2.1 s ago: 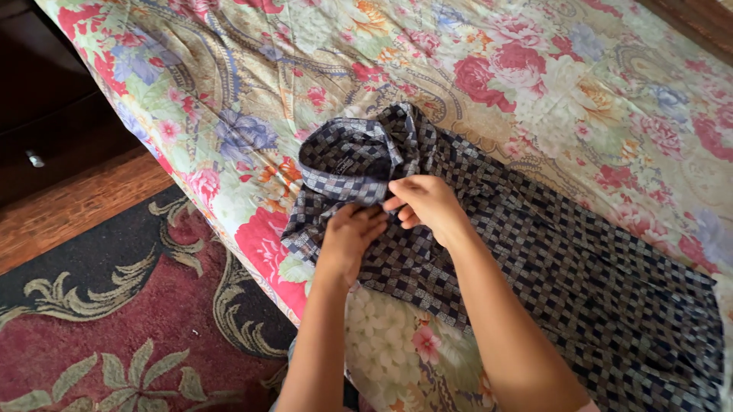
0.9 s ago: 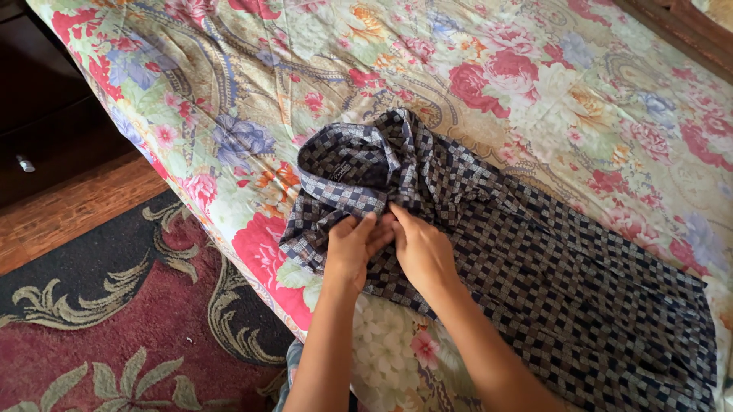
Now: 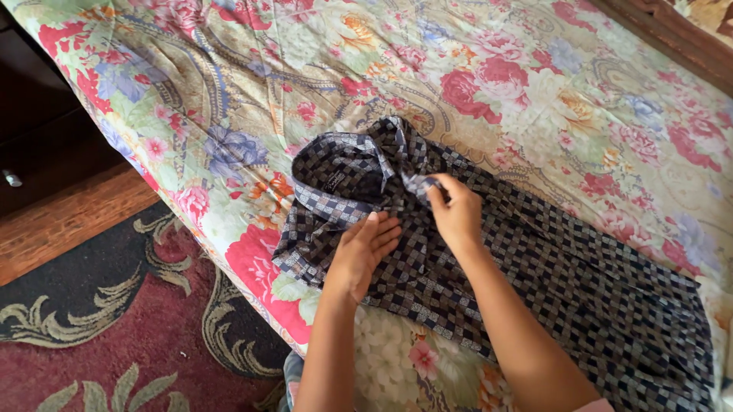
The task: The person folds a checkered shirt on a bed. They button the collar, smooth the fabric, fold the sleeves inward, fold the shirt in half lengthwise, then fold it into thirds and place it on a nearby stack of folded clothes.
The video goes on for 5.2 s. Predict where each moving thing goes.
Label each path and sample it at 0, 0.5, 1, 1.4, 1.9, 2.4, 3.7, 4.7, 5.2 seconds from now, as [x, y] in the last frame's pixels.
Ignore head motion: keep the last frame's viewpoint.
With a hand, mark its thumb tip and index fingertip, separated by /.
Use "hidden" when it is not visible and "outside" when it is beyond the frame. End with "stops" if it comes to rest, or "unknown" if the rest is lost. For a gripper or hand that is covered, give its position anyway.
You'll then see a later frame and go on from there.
dark checkered shirt: [504, 254] [498, 254] [504, 260] [497, 259] [500, 261] [502, 256] [497, 262] [486, 269] [483, 263]
left hand: [370, 212]/[387, 212] [369, 208]/[385, 206] [377, 216]/[382, 209] [366, 213]/[377, 205] [370, 216]/[377, 207] [380, 221]/[378, 214] [409, 232]/[402, 213] [483, 195]/[486, 167] [477, 207]/[447, 160]
right hand: [428, 189]/[426, 181] [399, 235]/[394, 210] [455, 217]/[462, 225] [466, 222]/[466, 238] [459, 227]/[466, 238] [419, 218]/[420, 184] [486, 231]/[484, 216] [515, 215]/[513, 196] [597, 231]/[620, 225]

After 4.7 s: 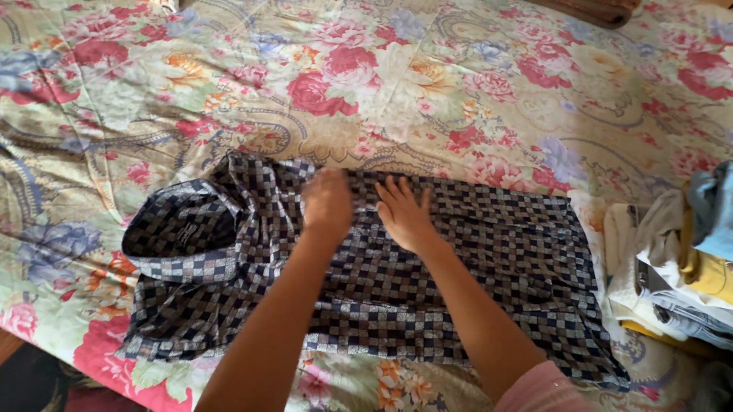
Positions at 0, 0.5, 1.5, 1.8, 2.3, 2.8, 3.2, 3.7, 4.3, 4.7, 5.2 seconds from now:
dark checkered shirt: [372, 263] [371, 257] [371, 258] [373, 256] [374, 256] [393, 260] [384, 234] [376, 230] [372, 230] [368, 231] [361, 230]
left hand: [345, 192]/[339, 164] [342, 206]/[297, 171] [295, 178]/[252, 162] [291, 173]/[252, 158] [304, 299]/[297, 255] [178, 328]/[189, 295] [165, 241]/[169, 242] [169, 226]/[171, 236] [156, 225]/[144, 232] [164, 213]/[149, 215] [265, 162]/[277, 148]
right hand: [381, 201]/[378, 181] [473, 184]/[497, 169] [545, 199]/[551, 184] [566, 197]/[571, 197] [521, 329]/[518, 291] [566, 351]/[552, 325] [580, 279]/[581, 272] [575, 271]/[576, 274] [569, 278]/[576, 283] [563, 267]/[584, 255] [523, 211]/[516, 184]

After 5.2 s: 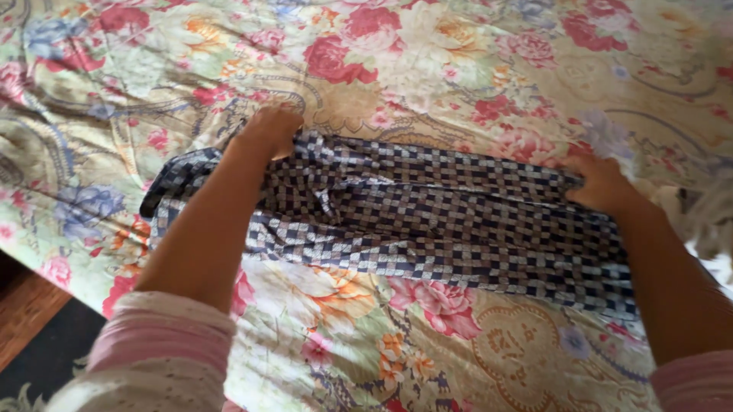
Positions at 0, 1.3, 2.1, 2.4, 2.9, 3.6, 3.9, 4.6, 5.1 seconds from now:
dark checkered shirt: [384, 212] [379, 236] [379, 235] [385, 238] [333, 234] [330, 231] [335, 229] [326, 229] [325, 229]
left hand: [283, 140]/[295, 125] [391, 249]/[359, 198] [578, 295]/[573, 239] [585, 284]/[566, 236] [480, 272]/[484, 262] [460, 257]/[461, 260] [447, 260]/[451, 252] [427, 278]/[439, 278] [510, 314]/[479, 254]
right hand: [570, 194]/[565, 163] [598, 260]/[623, 237] [710, 290]/[651, 260] outside/[659, 235] [512, 204]/[509, 184] [444, 186]/[451, 170] [432, 176]/[434, 179] [392, 197]/[395, 185] [498, 181]/[510, 181]

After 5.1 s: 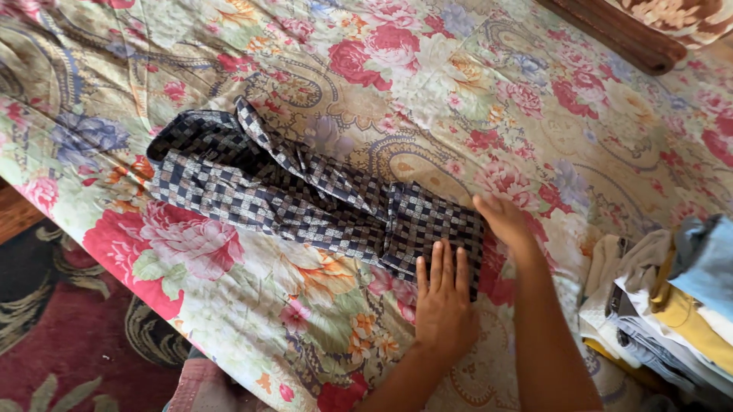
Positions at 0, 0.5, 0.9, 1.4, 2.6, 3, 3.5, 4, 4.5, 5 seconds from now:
dark checkered shirt: [318, 204] [325, 200] [319, 200] [285, 190] [252, 188] [253, 184] [321, 210] [391, 249] [419, 272] [411, 278]
left hand: [467, 303]/[453, 247] [451, 282]/[421, 237] [435, 269]/[418, 228] [377, 237]/[370, 219] [270, 218]/[268, 218] [330, 208]/[324, 195] [428, 279]/[437, 256] [480, 340]/[488, 317] [347, 241]/[346, 218] [258, 254]/[250, 239]
right hand: [473, 199]/[481, 203] [478, 203]/[470, 198] [471, 184]/[454, 179] [379, 146]/[370, 146] [301, 161]/[316, 143] [350, 129]/[346, 133] [491, 256]/[466, 236] [525, 313]/[528, 293] [545, 362]/[547, 345] [548, 360]/[548, 343]

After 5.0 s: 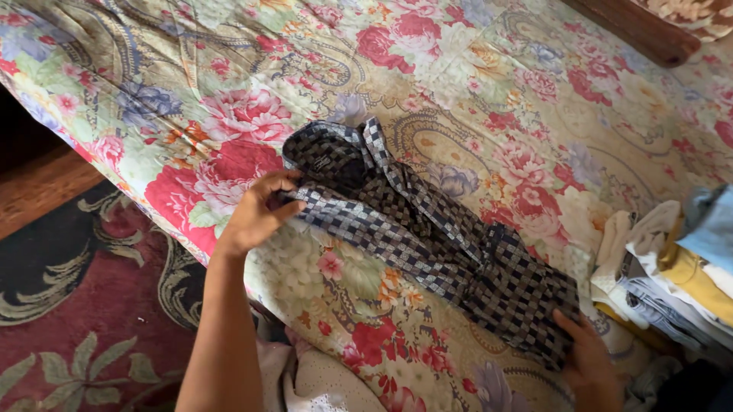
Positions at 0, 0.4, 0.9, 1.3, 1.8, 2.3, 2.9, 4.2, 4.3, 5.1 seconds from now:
dark checkered shirt: [433, 235] [431, 235] [428, 235] [377, 211] [370, 207] [370, 208] [370, 206] [415, 228] [414, 232] [425, 227]
left hand: [301, 206]/[293, 193] [304, 195]/[293, 185] [301, 192]/[289, 193] [301, 192]/[285, 185] [298, 186]/[283, 184] [286, 204]/[260, 200] [303, 185]/[293, 176] [286, 177]/[285, 165] [298, 186]/[297, 171] [324, 163]/[323, 162]
right hand: [555, 313]/[554, 301] [573, 301]/[575, 289] [572, 299]/[572, 287] [440, 180]/[466, 150] [421, 173]/[429, 158] [381, 139]/[390, 133] [373, 153]/[385, 127] [419, 257]/[418, 236] [346, 232]/[337, 210] [290, 246]/[288, 205]

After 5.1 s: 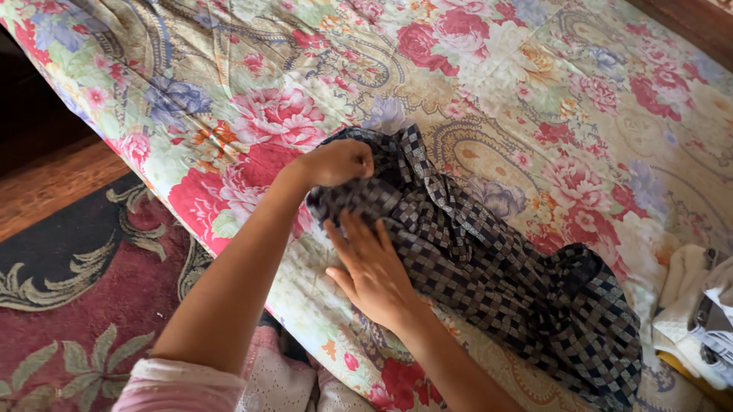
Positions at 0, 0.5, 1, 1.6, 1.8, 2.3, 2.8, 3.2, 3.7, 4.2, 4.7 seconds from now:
dark checkered shirt: [481, 257] [487, 261] [489, 261] [487, 264] [487, 265] [492, 266] [494, 272] [492, 269] [489, 269] [479, 265] [478, 263]
left hand: [367, 173]/[365, 172] [350, 183]/[352, 179] [353, 211]/[355, 191] [344, 201]/[349, 199] [346, 200]/[353, 198] [347, 203]/[360, 198] [354, 217]/[329, 175] [337, 202]/[302, 168] [340, 188]/[312, 157] [388, 149]/[383, 153] [392, 138]/[392, 128]
right hand: [328, 269]/[329, 224] [328, 264]/[334, 219] [330, 266]/[332, 224] [334, 266]/[330, 229] [335, 264]/[331, 227] [331, 252]/[347, 216] [402, 245]/[395, 234] [426, 159]/[449, 128] [423, 169]/[434, 137] [417, 161]/[432, 129] [415, 160]/[423, 138]

